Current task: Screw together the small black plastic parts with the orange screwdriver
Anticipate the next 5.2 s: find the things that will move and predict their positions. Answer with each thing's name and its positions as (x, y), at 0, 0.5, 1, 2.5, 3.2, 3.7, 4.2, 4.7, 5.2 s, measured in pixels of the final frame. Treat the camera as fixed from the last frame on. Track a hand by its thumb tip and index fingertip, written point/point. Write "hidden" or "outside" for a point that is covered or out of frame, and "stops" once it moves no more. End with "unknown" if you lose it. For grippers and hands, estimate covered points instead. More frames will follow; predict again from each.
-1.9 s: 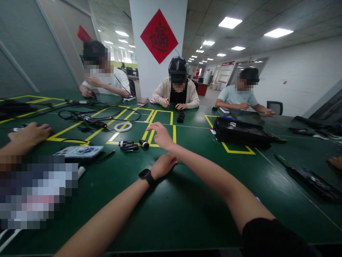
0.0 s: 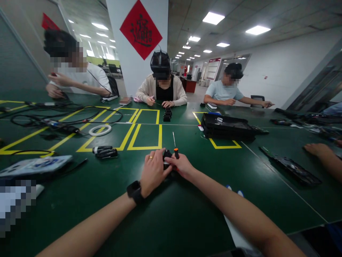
orange and black screwdriver: (176, 152) (172, 154) (170, 153) (180, 159) (180, 161) (178, 159) (178, 159) (180, 163) (180, 165)
small black plastic part with white band: (167, 158) (157, 153) (153, 151) (158, 155) (157, 154) (156, 154) (155, 153) (158, 154) (158, 154)
left hand: (170, 162)/(166, 150) (157, 147)/(163, 150) (153, 142)/(157, 143) (158, 147)/(164, 149) (157, 146)/(163, 148) (155, 145)/(162, 147) (154, 145)/(161, 147) (160, 147)/(164, 149) (159, 147)/(164, 150)
right hand: (165, 158)/(174, 160) (167, 155)/(170, 160) (172, 151)/(172, 153) (174, 155)/(173, 155) (174, 157)/(174, 157) (174, 156)/(171, 157) (173, 156)/(171, 154) (171, 159)/(170, 156) (172, 161)/(171, 160)

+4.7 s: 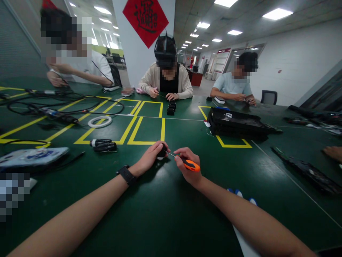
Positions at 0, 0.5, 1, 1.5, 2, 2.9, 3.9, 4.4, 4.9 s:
orange and black screwdriver: (185, 163) (185, 166) (188, 161) (190, 160) (187, 155) (188, 162) (184, 170) (185, 169) (189, 165)
left hand: (163, 144)/(169, 147) (162, 144)/(168, 147) (163, 144)/(168, 147) (163, 145)/(170, 148) (159, 143)/(167, 146) (169, 153)/(168, 152) stops
right hand: (177, 159)/(175, 156) (178, 162)/(176, 160) (180, 155)/(178, 153) (181, 153)/(180, 154) (179, 155)/(180, 155) (179, 157)/(179, 156) (174, 167)/(176, 165) (174, 168)/(174, 168) (179, 158)/(173, 162)

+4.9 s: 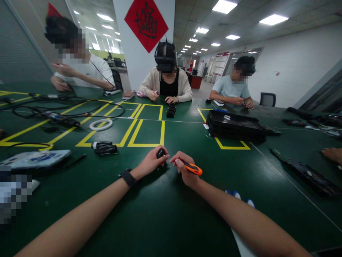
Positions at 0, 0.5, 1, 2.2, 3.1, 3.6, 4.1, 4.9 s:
orange and black screwdriver: (186, 166) (185, 167) (186, 168) (185, 167) (184, 164) (192, 171) stops
left hand: (169, 156)/(168, 155) (169, 156)/(168, 155) (170, 156)/(168, 155) (169, 156)/(168, 155) (168, 155)/(166, 153) (168, 164)/(166, 159) stops
right hand: (177, 160)/(171, 164) (175, 162)/(172, 162) (175, 163)/(172, 163) (175, 163)/(171, 164) (173, 160)/(174, 159) (179, 165)/(181, 167) stops

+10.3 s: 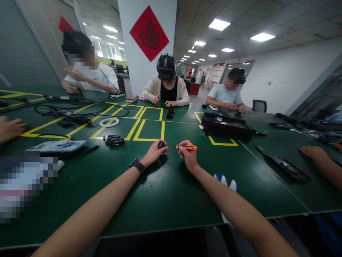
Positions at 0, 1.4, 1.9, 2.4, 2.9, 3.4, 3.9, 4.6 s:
orange and black screwdriver: (185, 148) (185, 148) (184, 149) (184, 150) (182, 152) stops
right hand: (181, 147)/(181, 145) (181, 147)/(179, 148) (180, 147)/(180, 146) (179, 148)/(178, 147) (175, 151)/(175, 149) (174, 154)/(173, 153) (175, 152)/(177, 152) (176, 152)/(178, 152)

